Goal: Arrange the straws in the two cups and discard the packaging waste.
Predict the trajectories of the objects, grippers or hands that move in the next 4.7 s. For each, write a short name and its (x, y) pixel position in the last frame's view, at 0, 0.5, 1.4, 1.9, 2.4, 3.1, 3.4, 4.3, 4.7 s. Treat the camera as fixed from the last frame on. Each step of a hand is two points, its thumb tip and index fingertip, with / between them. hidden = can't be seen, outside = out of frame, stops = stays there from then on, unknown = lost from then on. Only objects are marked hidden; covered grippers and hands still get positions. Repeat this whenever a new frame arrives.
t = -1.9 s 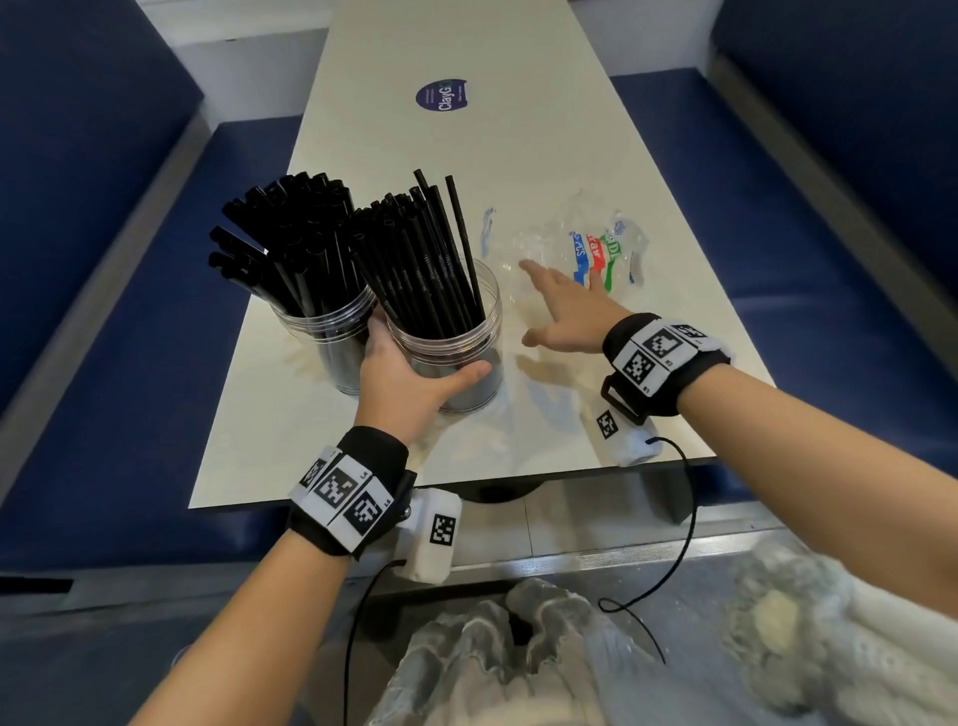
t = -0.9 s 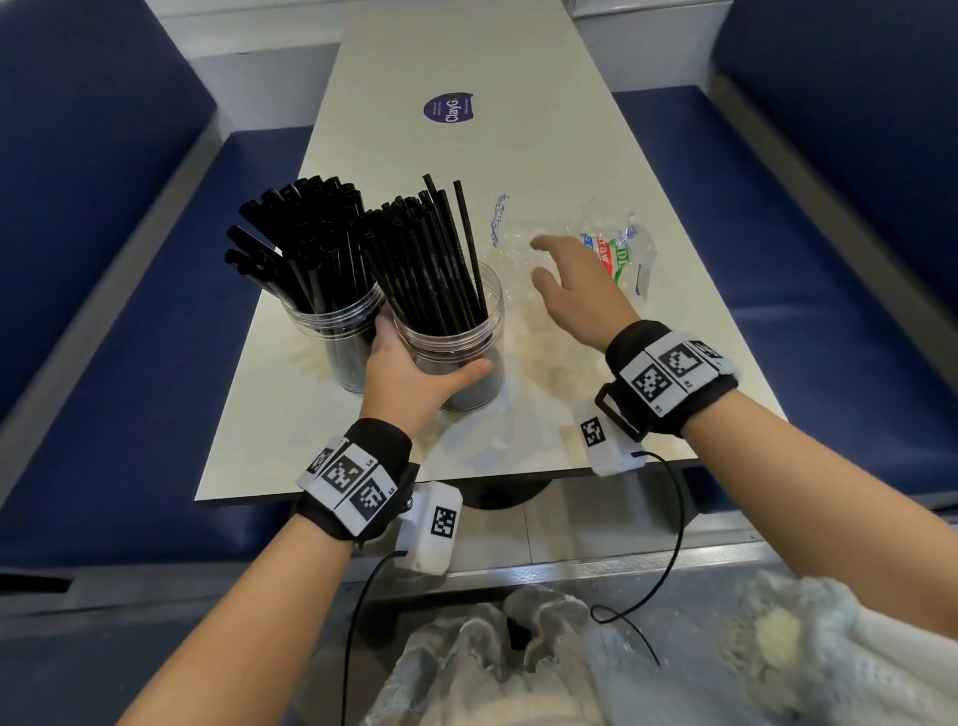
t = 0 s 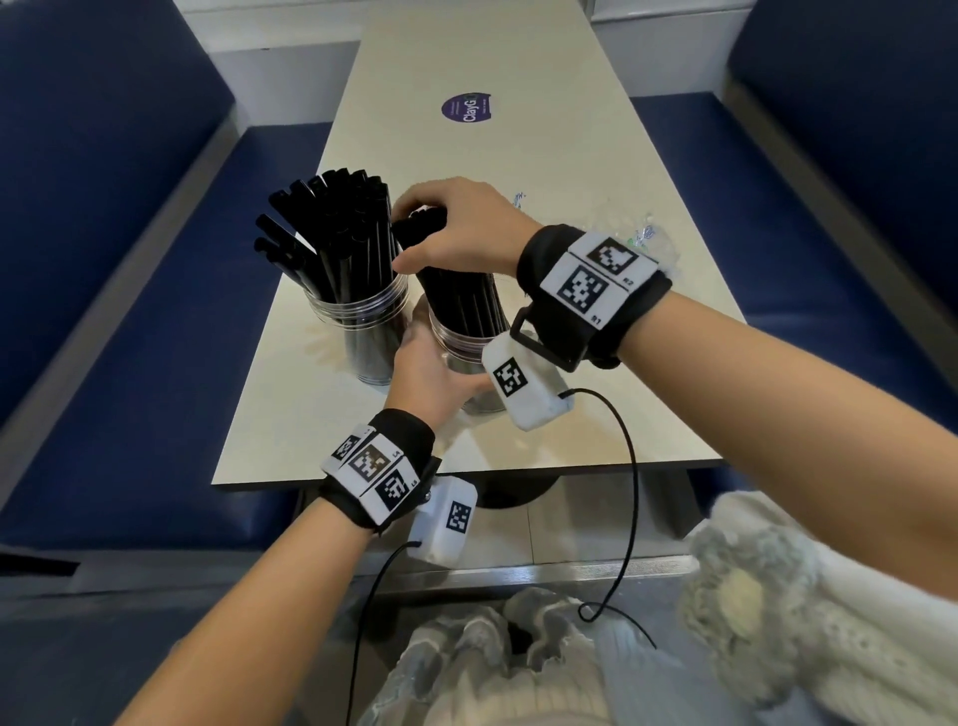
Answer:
bundle of thin black straws: (458, 292) (465, 305) (496, 302) (494, 298) (495, 294) (483, 303) (497, 300) (493, 320) (495, 313)
left hand: (499, 366)/(436, 314) (503, 366)/(445, 307) (516, 370)/(425, 292) (517, 368)/(427, 296) (519, 368)/(430, 296) (522, 367)/(430, 294) (517, 366)/(425, 295) (526, 365)/(439, 295) (525, 360)/(433, 295)
right hand: (396, 253)/(393, 220) (391, 260)/(385, 254) (471, 217)/(473, 220) (488, 195)/(490, 204) (473, 281)/(490, 228) (436, 231)/(411, 190) (468, 210)/(480, 221) (517, 251)/(523, 245) (504, 235)/(518, 245)

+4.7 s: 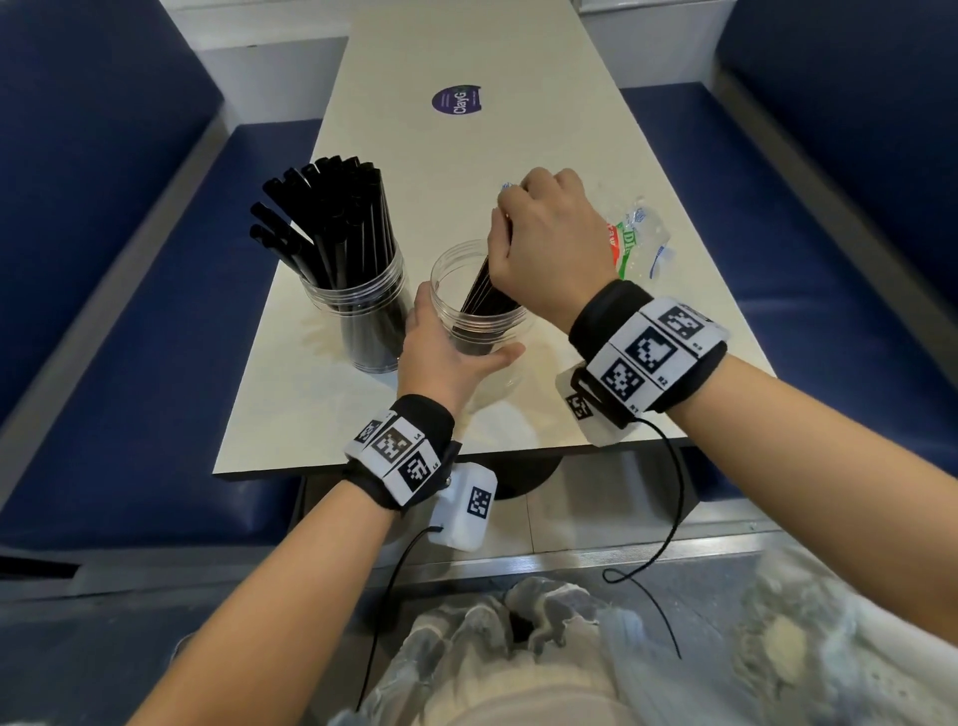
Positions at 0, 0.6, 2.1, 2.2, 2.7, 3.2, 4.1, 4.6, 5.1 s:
bundle of thin black straws: (488, 292) (488, 284) (489, 270) (488, 271) (486, 267) (500, 223) stops
bundle of thick black straws: (341, 244) (341, 244) (341, 244) (341, 244) (341, 244) (341, 244) (322, 305) stops
left hand: (519, 342)/(427, 281) (509, 340)/(421, 278) (509, 327)/(434, 283) (508, 323)/(433, 284) (434, 351)/(385, 331) (407, 305)/(325, 268) (375, 348)/(294, 303) stops
right hand: (495, 216)/(510, 227) (484, 180)/(498, 189) (482, 163)/(497, 191) (476, 159)/(494, 189) (448, 173)/(456, 161) (384, 257)/(384, 241) (216, 245)/(221, 228) (257, 240)/(225, 207) (247, 227)/(252, 213)

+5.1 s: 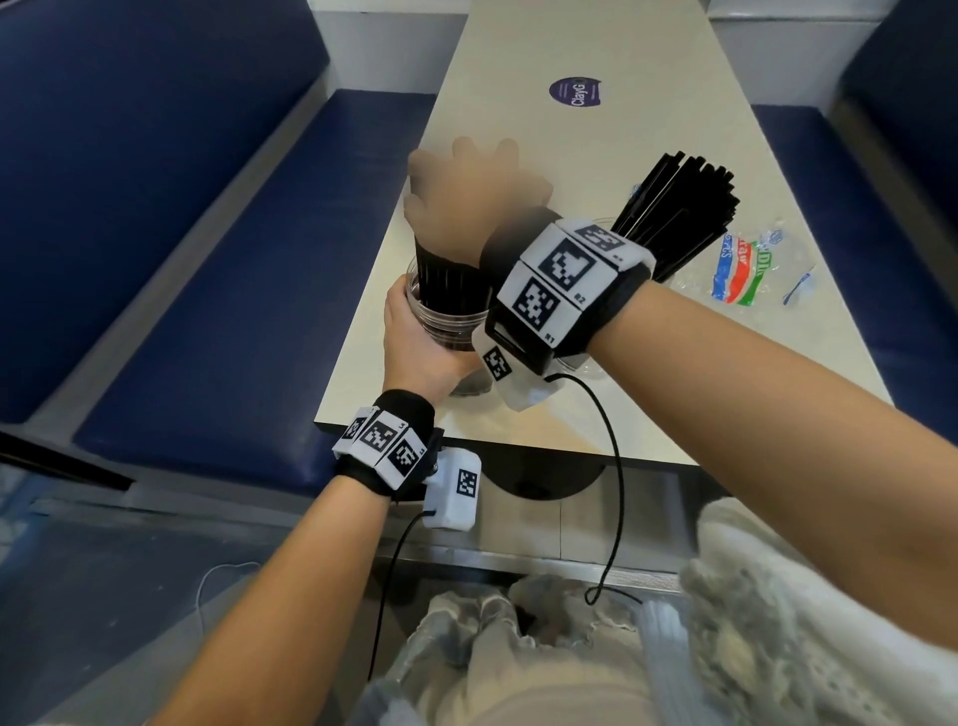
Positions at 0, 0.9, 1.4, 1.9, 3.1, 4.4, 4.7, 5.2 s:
bundle of thick black straws: (449, 278) (472, 270) (480, 261) (483, 274) (478, 274) (474, 258) (471, 261) (474, 268)
left hand: (501, 332)/(420, 272) (510, 329)/(431, 261) (498, 335)/(425, 260) (506, 337)/(430, 260) (500, 329)/(429, 263) (508, 332)/(430, 259) (502, 331)/(441, 259) (509, 329)/(438, 264)
right hand: (419, 187)/(417, 174) (461, 181)/(473, 185) (466, 176)/(449, 173) (474, 202)/(464, 198) (483, 185)/(477, 187) (443, 176)/(418, 172) (430, 165)/(406, 152) (440, 184)/(430, 188)

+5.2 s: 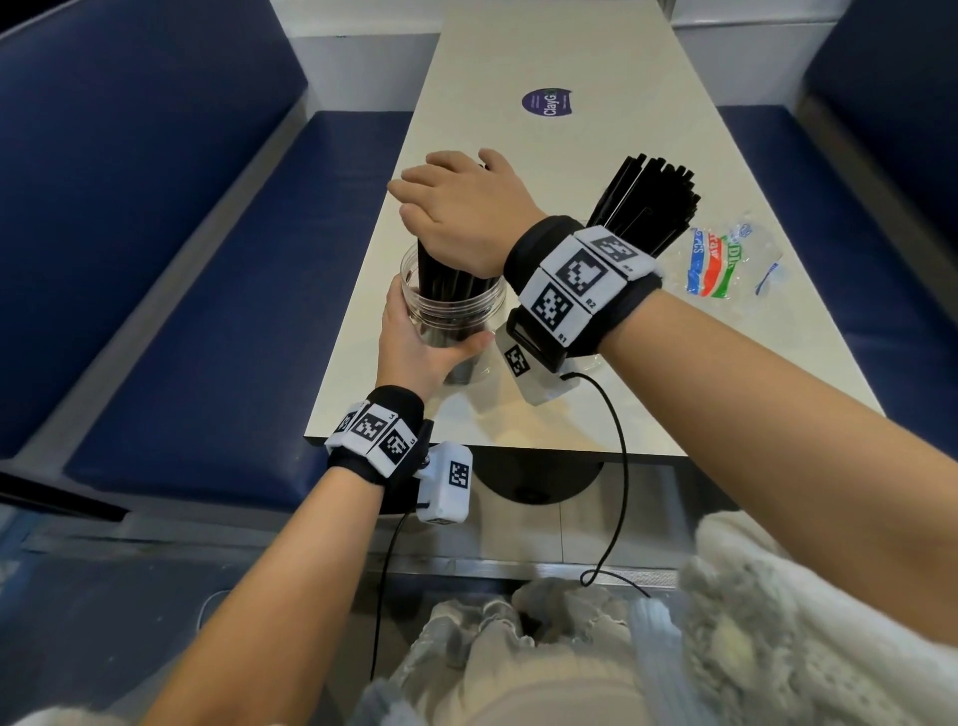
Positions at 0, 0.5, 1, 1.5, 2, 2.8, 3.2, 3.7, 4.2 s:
bundle of thick black straws: (452, 275) (452, 251) (449, 263) (452, 257) (469, 242) stops
clear printed plastic wrapper: (717, 262) (717, 262) (717, 262) (717, 262) (717, 262) (717, 262) (719, 272) (836, 345) (795, 385)
left hand: (490, 334)/(417, 274) (505, 326)/(416, 267) (490, 329)/(427, 278) (490, 327)/(432, 275) (498, 326)/(423, 266) (725, 394)/(705, 323) (700, 387)/(674, 303) (791, 383)/(781, 321) (722, 350)/(776, 327)
right hand: (411, 196)/(404, 200) (448, 146)/(435, 131) (431, 181)/(417, 159) (440, 174)/(424, 143) (614, 362)/(607, 382) (666, 298)/(676, 226) (700, 331)/(659, 311) (801, 357)/(826, 316) (777, 417)/(797, 305)

